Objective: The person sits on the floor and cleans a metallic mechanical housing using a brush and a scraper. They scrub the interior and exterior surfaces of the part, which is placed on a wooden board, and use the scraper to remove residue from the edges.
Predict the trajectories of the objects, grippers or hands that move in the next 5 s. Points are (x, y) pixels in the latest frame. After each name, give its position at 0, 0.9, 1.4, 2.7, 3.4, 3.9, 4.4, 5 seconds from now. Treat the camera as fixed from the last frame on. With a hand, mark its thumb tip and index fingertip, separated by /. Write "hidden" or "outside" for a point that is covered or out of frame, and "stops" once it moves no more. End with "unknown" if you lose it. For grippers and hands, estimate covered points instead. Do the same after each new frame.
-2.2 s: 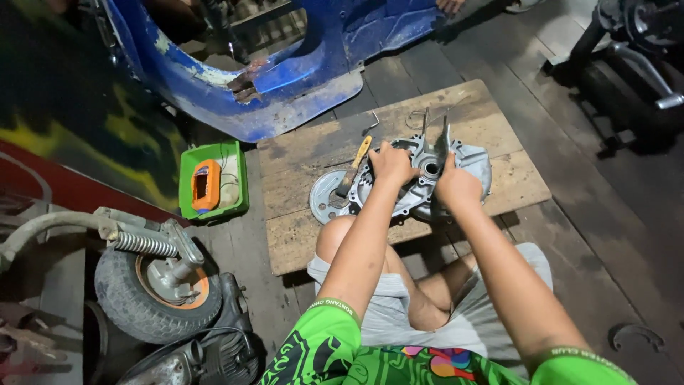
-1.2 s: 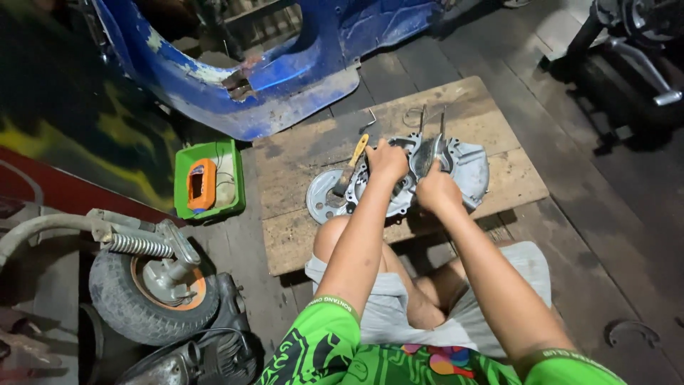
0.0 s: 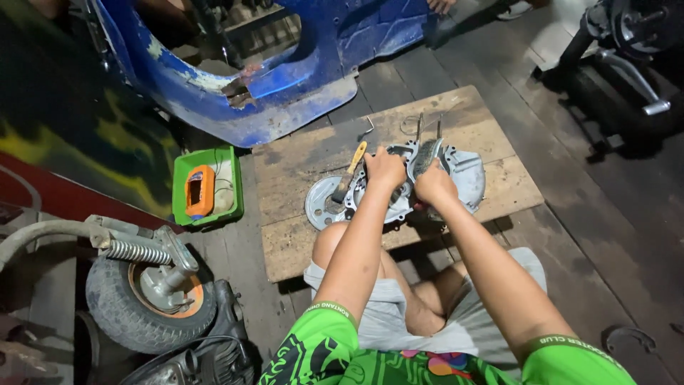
wire brush with metal back: (431, 157) (428, 160) (427, 157) (427, 157) (428, 159) (431, 159) (445, 157) (438, 153)
right hand: (418, 182)/(437, 165) (417, 186)/(433, 168) (418, 181)/(434, 164) (421, 174)/(437, 161) (421, 176)/(436, 164) (421, 182)/(439, 165) (445, 182)/(461, 164) (443, 176)/(450, 167)

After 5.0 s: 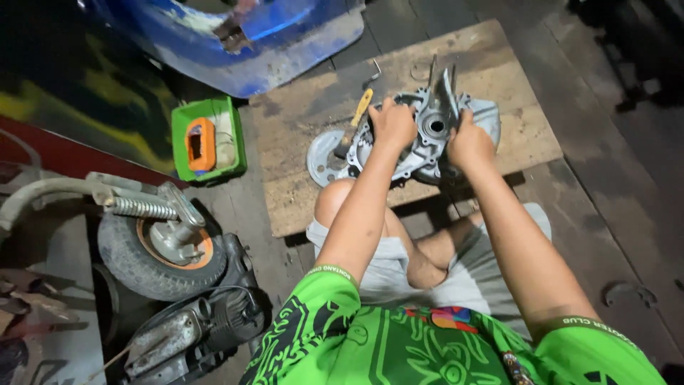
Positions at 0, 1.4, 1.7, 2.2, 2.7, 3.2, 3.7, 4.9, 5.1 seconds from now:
wire brush with metal back: (450, 103) (463, 97) (452, 89) (449, 92) (452, 92) (443, 84) (451, 93) (443, 85) (444, 94)
left hand: (413, 119)/(412, 118) (436, 138)/(416, 110) (430, 139)/(415, 108) (432, 145)/(415, 110) (429, 141)/(414, 109) (427, 139)/(413, 108) (429, 137)/(414, 107) (427, 140)/(414, 109) (425, 133)/(415, 109)
right hand: (453, 129)/(462, 119) (492, 96)/(483, 97) (465, 90)/(463, 96) (455, 109)/(457, 104) (464, 112)/(463, 107) (451, 104)/(452, 98) (464, 109)/(463, 109) (449, 102)/(454, 101) (453, 101)/(456, 109)

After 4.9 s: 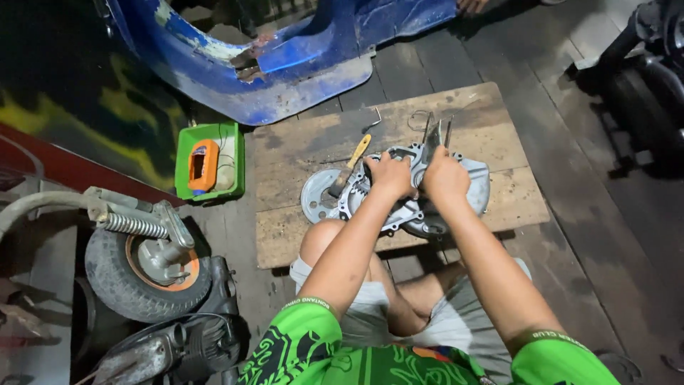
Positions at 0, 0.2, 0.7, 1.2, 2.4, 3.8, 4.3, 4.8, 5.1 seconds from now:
wire brush with metal back: (435, 142) (435, 151) (435, 145) (436, 148) (438, 148) (491, 178) (501, 176) (516, 168) (509, 163)
left hand: (416, 192)/(406, 160) (414, 185)/(408, 160) (414, 186)/(408, 158) (415, 184)/(407, 159) (415, 186)/(407, 161) (431, 200)/(408, 161) (434, 198)/(409, 163) (454, 208)/(434, 156) (454, 208)/(433, 153)
right hand: (439, 159)/(445, 158) (442, 160)/(446, 166) (440, 163)/(443, 160) (445, 168)/(447, 165) (449, 167)/(455, 159) (520, 191)/(516, 180) (531, 187)/(527, 173) (539, 185)/(538, 174) (529, 181)/(530, 174)

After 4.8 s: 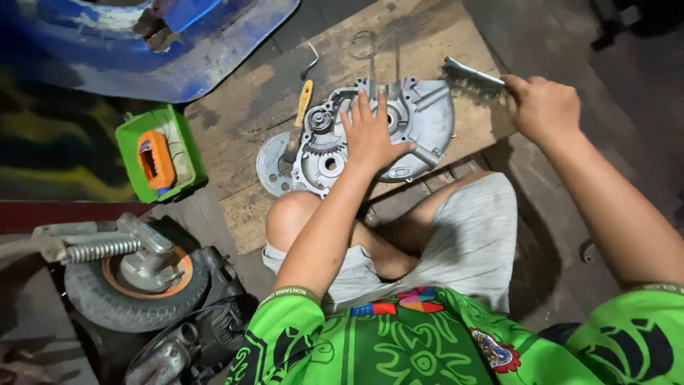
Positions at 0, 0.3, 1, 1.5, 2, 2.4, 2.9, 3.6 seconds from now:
wire brush with metal back: (478, 78) (469, 75) (466, 69) (412, 92) (411, 77) (401, 101) (396, 119) (342, 135)
left hand: (416, 146)/(380, 91) (416, 146)/(379, 88) (398, 145)/(362, 80) (393, 139)/(361, 80) (380, 143)/(364, 94) (383, 150)/(369, 103) (315, 124)/(311, 117) (321, 139)/(311, 114)
right hand: (507, 93)/(504, 79) (495, 92)/(494, 82) (491, 88)/(489, 84) (440, 106)/(438, 97) (425, 115)/(435, 97) (420, 138)/(416, 109) (420, 142)/(410, 122) (368, 159)/(363, 149)

